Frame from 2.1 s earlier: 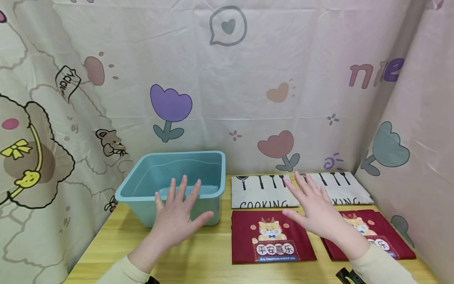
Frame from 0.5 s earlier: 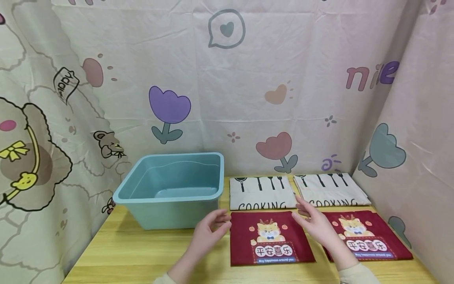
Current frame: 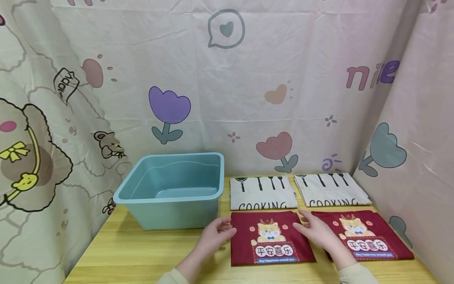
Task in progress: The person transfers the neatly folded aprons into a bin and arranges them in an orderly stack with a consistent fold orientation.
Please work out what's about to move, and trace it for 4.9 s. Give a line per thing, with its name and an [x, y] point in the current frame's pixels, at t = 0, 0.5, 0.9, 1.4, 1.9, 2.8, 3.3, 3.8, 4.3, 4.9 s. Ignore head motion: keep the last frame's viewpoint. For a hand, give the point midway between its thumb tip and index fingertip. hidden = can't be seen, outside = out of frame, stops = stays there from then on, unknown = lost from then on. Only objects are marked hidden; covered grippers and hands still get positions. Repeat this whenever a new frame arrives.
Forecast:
red folded apron with cartoon print: [270, 237] [270, 237] [271, 237] [271, 237] [271, 236] [273, 231] [278, 221] [285, 213] [286, 204] [265, 190]
left hand: [229, 227] [228, 230] [227, 230] [227, 230] [228, 234] [231, 226] [233, 216] [237, 208] [237, 197] [216, 182]
right hand: [294, 219] [296, 225] [297, 227] [297, 229] [299, 229] [303, 221] [310, 211] [317, 203] [318, 193] [300, 179]

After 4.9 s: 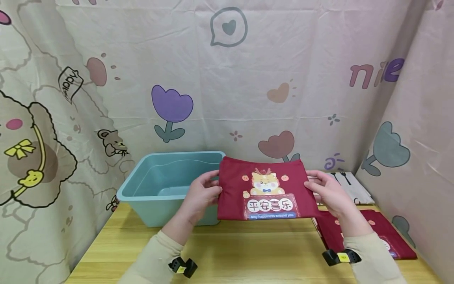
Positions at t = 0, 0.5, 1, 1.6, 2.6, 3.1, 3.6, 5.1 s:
red folded apron with cartoon print: [267, 189] [245, 182] [227, 179] [206, 173] [184, 170] [178, 168] [177, 169] [188, 193]
left hand: [217, 180] [196, 173] [179, 168] [162, 164] unknown
right hand: [301, 178] [281, 172] [262, 169] [241, 165] [215, 160] [209, 158] [209, 160] [230, 173]

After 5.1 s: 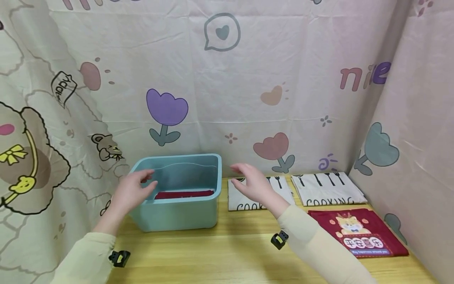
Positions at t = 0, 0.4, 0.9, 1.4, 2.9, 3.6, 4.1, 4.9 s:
red folded apron with cartoon print: [356, 233] [356, 233] [356, 233] [356, 233] [356, 233] [356, 232] [345, 232] [316, 235]
left hand: [148, 178] [154, 182] [166, 186] [180, 191] [215, 199] [225, 202] [237, 210] [246, 218]
right hand: [226, 175] [238, 182] [255, 188] [269, 193] [322, 220] [330, 233] [320, 233] [289, 237]

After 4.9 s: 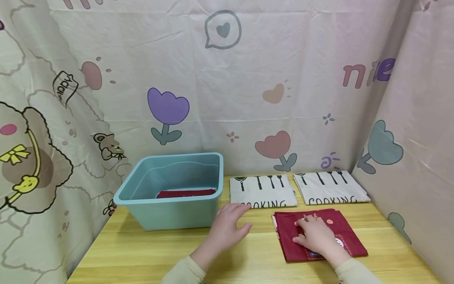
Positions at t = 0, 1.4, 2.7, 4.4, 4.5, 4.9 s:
red folded apron with cartoon print: [319, 234] [302, 235] [303, 235] [300, 235] [300, 235] [296, 229]
left hand: [247, 217] [251, 222] [259, 227] [259, 231] [258, 230] [253, 223]
right hand: [292, 235] [299, 222] [326, 222] unknown

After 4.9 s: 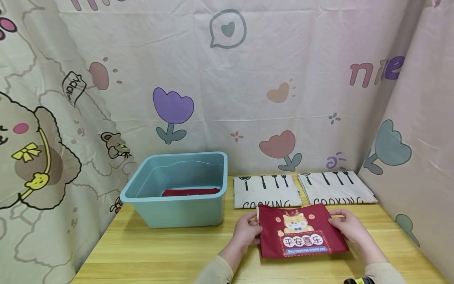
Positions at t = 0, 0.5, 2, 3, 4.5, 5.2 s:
red folded apron with cartoon print: [300, 230] [296, 217] [281, 186] [246, 173] [200, 167] [191, 165]
left hand: [257, 222] [251, 209] [232, 176] [198, 163] [156, 160] [147, 159]
right hand: [329, 218] [327, 208] [316, 176] [282, 163] [233, 157] [223, 154]

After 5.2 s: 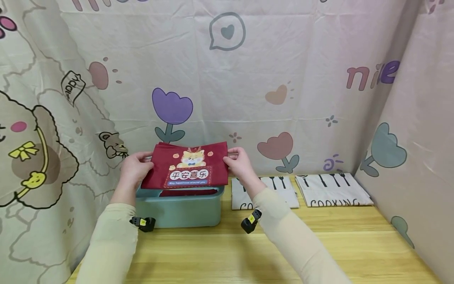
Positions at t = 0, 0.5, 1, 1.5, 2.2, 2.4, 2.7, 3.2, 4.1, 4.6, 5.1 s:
red folded apron with cartoon print: [189, 166] [184, 166] [182, 166] [194, 191] stops
white folded apron with COOKING print: [272, 189] [272, 189] [272, 189] [272, 189] [272, 189] [272, 189] [272, 189] [272, 189] [272, 189] [263, 193] [264, 192]
left hand: [145, 159] [142, 159] [141, 159] [141, 164] [157, 168] [159, 170] [161, 173] [167, 176] [183, 185] [192, 192] [207, 200]
right hand: [221, 155] [216, 156] [213, 156] [216, 158] [228, 163] [231, 166] [235, 172] [244, 181] [257, 194] [260, 201] [262, 204]

